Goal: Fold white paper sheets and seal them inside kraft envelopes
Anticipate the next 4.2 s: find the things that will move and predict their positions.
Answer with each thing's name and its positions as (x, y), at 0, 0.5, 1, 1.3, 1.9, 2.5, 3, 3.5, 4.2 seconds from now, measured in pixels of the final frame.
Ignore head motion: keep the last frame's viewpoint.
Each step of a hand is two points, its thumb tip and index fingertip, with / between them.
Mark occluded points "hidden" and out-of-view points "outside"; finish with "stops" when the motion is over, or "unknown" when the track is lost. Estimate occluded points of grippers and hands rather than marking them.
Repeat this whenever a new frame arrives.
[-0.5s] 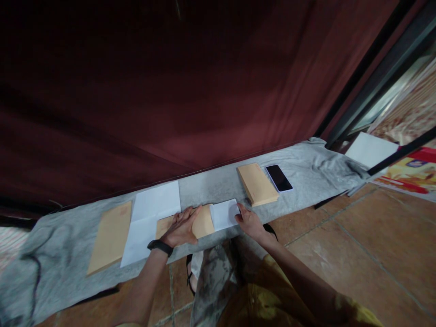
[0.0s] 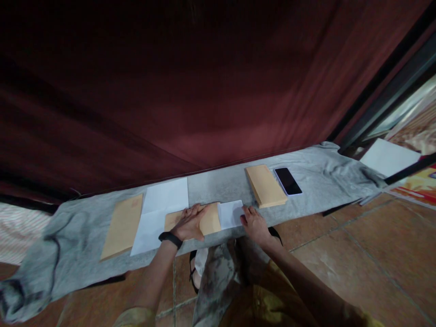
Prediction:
left hand: (201, 240)/(207, 207) (202, 242)/(209, 209) (203, 242)/(210, 209) (203, 242)/(210, 209) (203, 241)/(210, 211) (223, 235)/(217, 216) (201, 240)/(189, 217) (189, 237)/(181, 220) (176, 228)/(169, 217)
right hand: (243, 217)/(242, 209) (228, 233)/(223, 223) (232, 227)/(225, 219) (232, 226)/(224, 219) (231, 230)/(223, 223) (230, 233)/(223, 224) (246, 218)/(242, 208) (247, 217)/(243, 211) (240, 216)/(235, 219)

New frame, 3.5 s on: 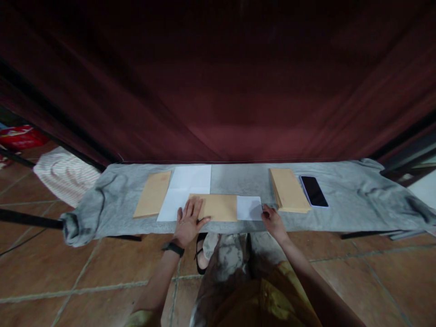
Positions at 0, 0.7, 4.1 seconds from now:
left hand: (207, 218)/(202, 201) (196, 207)/(191, 197) (197, 210)/(188, 200)
right hand: (264, 215)/(260, 208) (256, 212)/(251, 213) (237, 196)/(236, 194)

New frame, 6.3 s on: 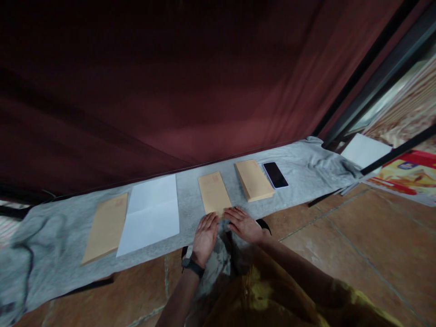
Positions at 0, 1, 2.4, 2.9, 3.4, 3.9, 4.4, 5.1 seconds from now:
left hand: (217, 226)/(220, 217) (218, 232)/(216, 219) (213, 226)/(216, 219) (212, 222)/(215, 220) (211, 219)/(212, 222) (211, 218)/(210, 222) (212, 220)/(212, 212) (228, 232)/(223, 216)
right hand: (228, 226)/(221, 216) (232, 223)/(224, 215) (229, 221)/(223, 216) (230, 215)/(226, 214) (230, 212)/(229, 212) stops

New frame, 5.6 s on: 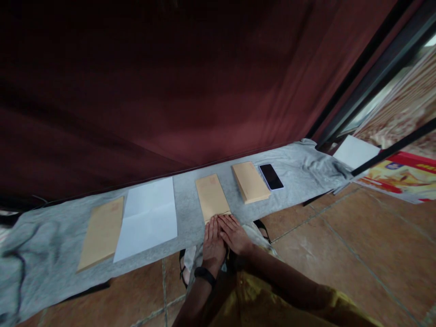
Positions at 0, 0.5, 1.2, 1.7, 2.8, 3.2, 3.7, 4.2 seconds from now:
left hand: (218, 237)/(220, 219) (218, 238)/(216, 221) (220, 238)/(213, 223) (221, 237)/(221, 219) (220, 238)/(211, 222) (215, 240)/(211, 223) (214, 240)/(214, 223) (212, 229)/(210, 220)
right hand: (221, 235)/(216, 220) (222, 232)/(219, 219) (230, 228)/(227, 215) (228, 229)/(225, 216) (229, 230)/(225, 215) (222, 233)/(218, 219) (225, 230)/(221, 216) (227, 230)/(223, 215)

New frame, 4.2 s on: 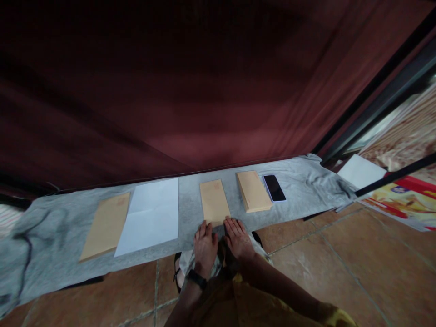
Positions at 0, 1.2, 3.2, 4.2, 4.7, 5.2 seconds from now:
left hand: (213, 234)/(211, 224) (217, 224)/(215, 226) (212, 229)/(208, 225) (223, 247)/(219, 228) (219, 247)/(217, 228) (219, 248)/(220, 227)
right hand: (227, 236)/(224, 221) (224, 227)/(221, 214) (226, 240)/(221, 227) (233, 238)/(229, 223) (229, 238)/(225, 225) (225, 242)/(219, 229)

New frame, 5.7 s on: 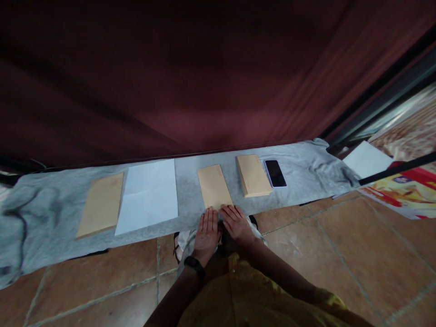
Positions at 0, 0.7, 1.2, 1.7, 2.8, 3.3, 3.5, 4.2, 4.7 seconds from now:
left hand: (216, 229)/(216, 211) (223, 228)/(224, 210) (220, 229)/(221, 211) (219, 229)/(219, 211) (218, 231)/(214, 214) (218, 228)/(219, 211) (219, 227)/(219, 211) (216, 221)/(219, 208) (214, 215)/(209, 205)
right hand: (225, 223)/(219, 212) (233, 218)/(228, 209) (231, 219)/(227, 208) (227, 219)/(222, 207) (228, 219)/(224, 206) (233, 209)/(231, 200) (233, 206)/(231, 202) (227, 206)/(226, 210) (229, 205)/(231, 209)

